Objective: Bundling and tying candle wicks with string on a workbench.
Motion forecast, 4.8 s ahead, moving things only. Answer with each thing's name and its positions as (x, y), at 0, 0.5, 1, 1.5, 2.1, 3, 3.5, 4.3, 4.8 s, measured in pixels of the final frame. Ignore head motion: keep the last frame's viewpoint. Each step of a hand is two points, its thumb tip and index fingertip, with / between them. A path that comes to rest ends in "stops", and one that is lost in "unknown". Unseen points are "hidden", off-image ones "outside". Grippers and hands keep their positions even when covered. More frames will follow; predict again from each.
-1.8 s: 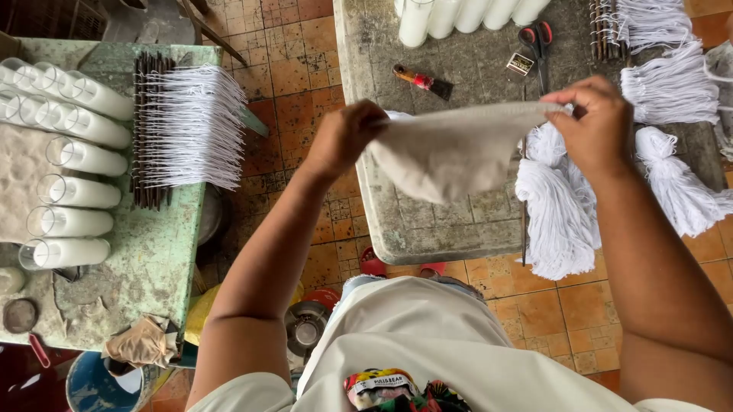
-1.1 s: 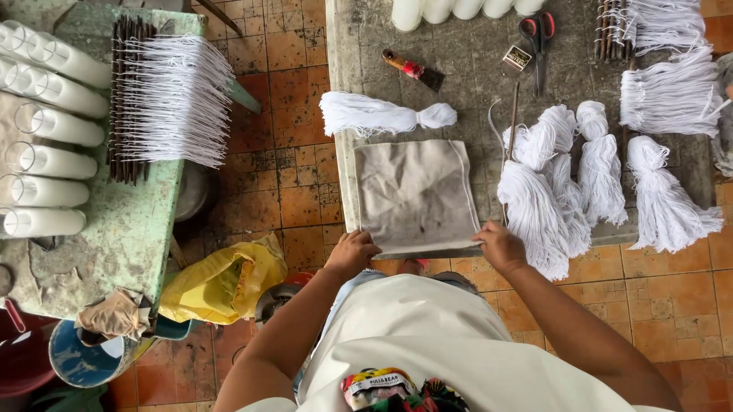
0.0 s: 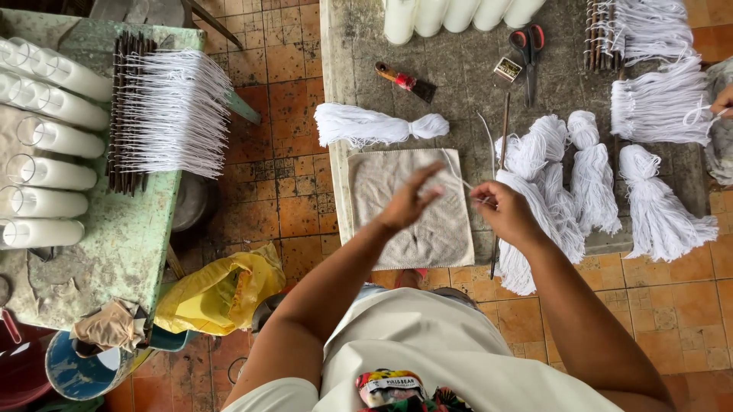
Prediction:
single white wick string: (460, 180) (455, 221) (436, 225) (448, 228) (434, 225) (419, 217) (420, 217) (411, 200) (424, 202)
left hand: (446, 192)/(446, 163) (422, 211)/(416, 216) (371, 209)/(370, 205) (400, 215)/(398, 213) (367, 216)/(366, 215) (383, 199)/(384, 195) (422, 225)/(417, 222) (405, 204)/(404, 201) (419, 207)/(417, 202)
right hand: (477, 208)/(473, 194) (499, 212)/(502, 204) (517, 234)/(523, 229) (535, 228)/(534, 224) (512, 222)/(510, 215) (461, 215)/(467, 198) (424, 221)/(432, 191) (418, 207)/(417, 205) (429, 209)/(428, 204)

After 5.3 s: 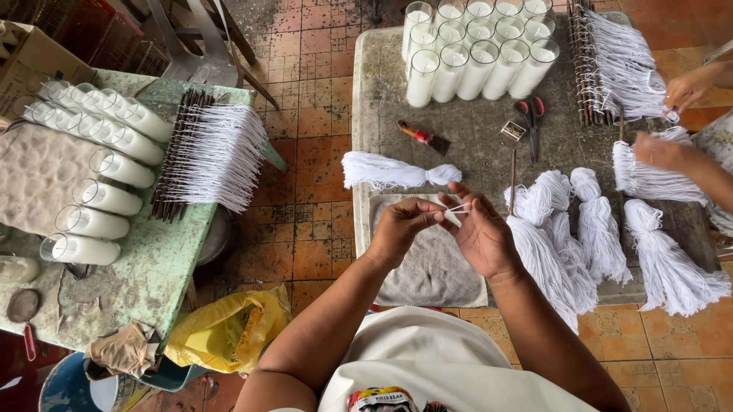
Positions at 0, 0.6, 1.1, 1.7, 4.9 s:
single white wick string: (454, 209) (470, 219) (473, 221) (466, 217) (429, 265)
left hand: (450, 212)/(445, 207) (460, 224)/(456, 220) (460, 224)/(456, 220) (423, 223)/(422, 221) unknown
right hand: (477, 201)/(467, 210) (478, 226)/(471, 226) (483, 226)/(479, 223) (507, 215)/(505, 215) unknown

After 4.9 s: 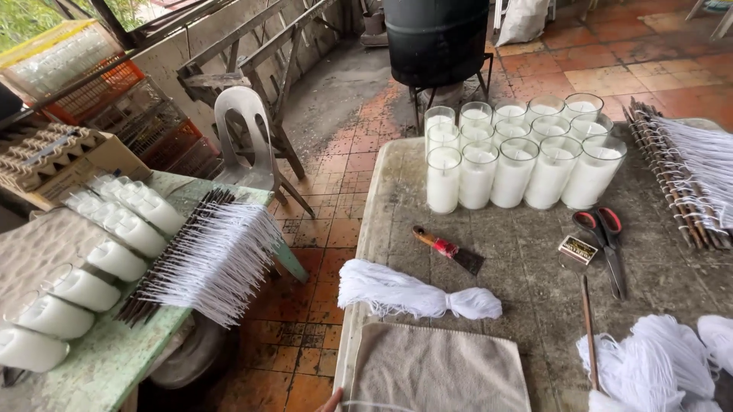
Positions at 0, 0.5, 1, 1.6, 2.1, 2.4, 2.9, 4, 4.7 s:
small tied bundle of white wicks: (412, 295) (412, 295) (412, 295) (412, 295) (412, 295) (412, 295) (412, 295) (412, 295) (306, 232)
single white wick string: (384, 406) (384, 406) (384, 406) (384, 406) (384, 406) (384, 406) outside outside outside

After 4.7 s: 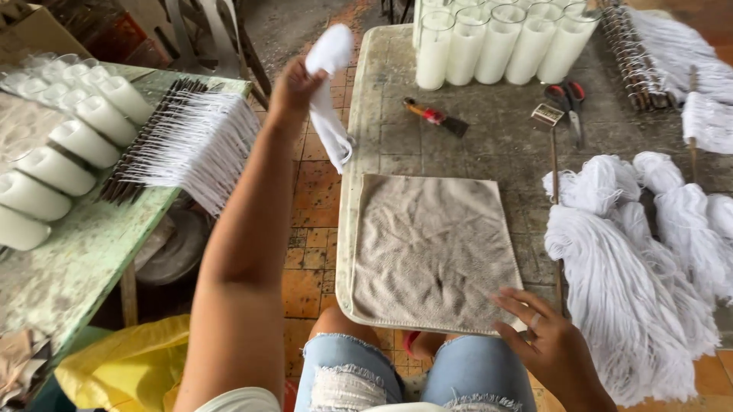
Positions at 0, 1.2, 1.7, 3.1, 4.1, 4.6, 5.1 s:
small tied bundle of white wicks: (326, 92) (385, 189) stops
single white wick string: (535, 322) (419, 229) (427, 224) (588, 329) (611, 322) (573, 330) (511, 343)
single white wick string: hidden hidden hidden (530, 300) (472, 291) (486, 292) (517, 265)
left hand: (327, 75)/(324, 70) (414, 211)/(418, 184) (416, 203)/(421, 183) (495, 299)/(507, 293) (386, 258)/(382, 255) (393, 253)/(389, 250) (360, 257)/(358, 253)
right hand: (501, 329)/(498, 302) (446, 237)/(447, 232) (440, 231)/(447, 225) (572, 304)/(571, 302) (605, 310)/(604, 314) (672, 322)/(672, 291) (632, 300)/(633, 294)

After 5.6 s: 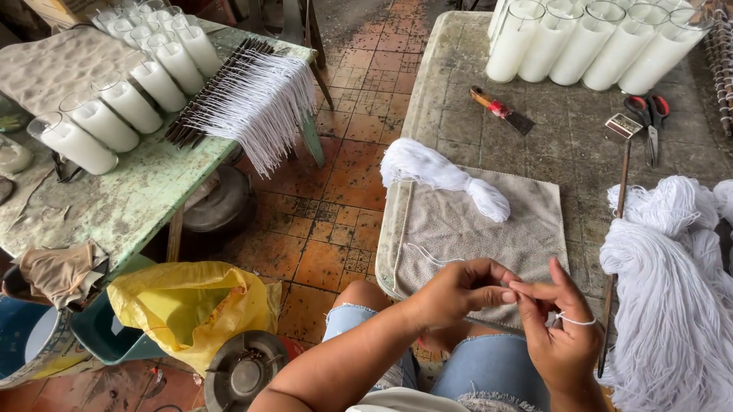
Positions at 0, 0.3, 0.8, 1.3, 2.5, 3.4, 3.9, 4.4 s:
single white wick string: (576, 320) (580, 322) (564, 300) (590, 302) hidden (567, 284) hidden hidden
single white wick string: (510, 292) (515, 287) (522, 277) (530, 279) (589, 314) (526, 218) hidden hidden
single white wick string: hidden hidden hidden hidden hidden hidden (515, 215) (567, 291)
left hand: (510, 299)/(517, 287) (511, 292)/(509, 286) (517, 278)/(515, 272) (524, 284)/(522, 279) (528, 323)/(521, 320) (484, 213)/(485, 209) (496, 202)/(496, 186) (542, 238)/(550, 204)
right hand: (522, 294)/(556, 260) (532, 296)/(539, 280) (521, 294)/(522, 288) (538, 280)/(545, 274) (731, 315)/(624, 267) (500, 224)/(499, 210) (543, 225)/(538, 222) (643, 318)/(643, 304)

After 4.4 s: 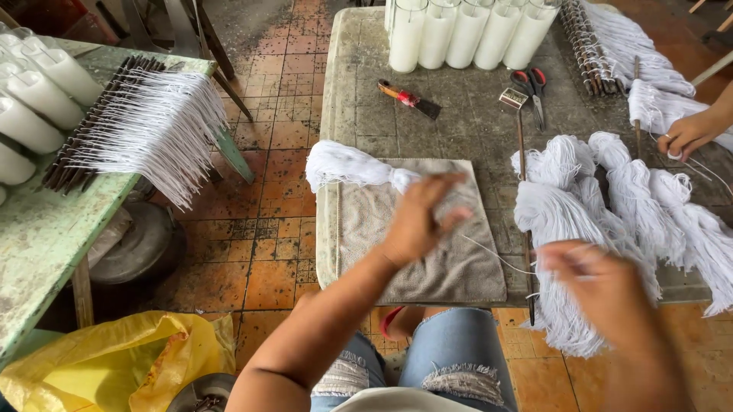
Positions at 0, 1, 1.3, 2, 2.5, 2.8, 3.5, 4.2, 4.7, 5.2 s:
single white wick string: hidden (514, 286) (507, 290) (505, 293) (515, 278) (507, 275) (499, 264) (510, 257) (528, 269) (615, 270)
single white wick string: hidden (597, 274) (598, 275) (549, 273) (511, 271) (498, 268) (491, 255) (503, 247) (571, 257) (615, 264)
single white wick string: (495, 254) (473, 256) (467, 254) (471, 250) (444, 270) (454, 265) (451, 250) (462, 254) (466, 282) (609, 258)
left hand: (463, 211)/(464, 178) (391, 196)/(388, 197) (377, 207)/(376, 202) (376, 214)/(371, 210) (430, 247)/(441, 240) (454, 270)/(455, 265) (446, 248)/(445, 243) (453, 256)/(448, 250) (465, 266)/(466, 266) (419, 221)/(420, 221)
right hand: (557, 262)/(555, 250) (564, 276)/(561, 280) (565, 274)/(562, 277) (603, 287)/(599, 284) (486, 273)/(488, 268) (463, 268)/(462, 262) (458, 260)/(458, 258) (483, 250)/(476, 256) (454, 295)/(455, 257) (682, 230)/(669, 219)

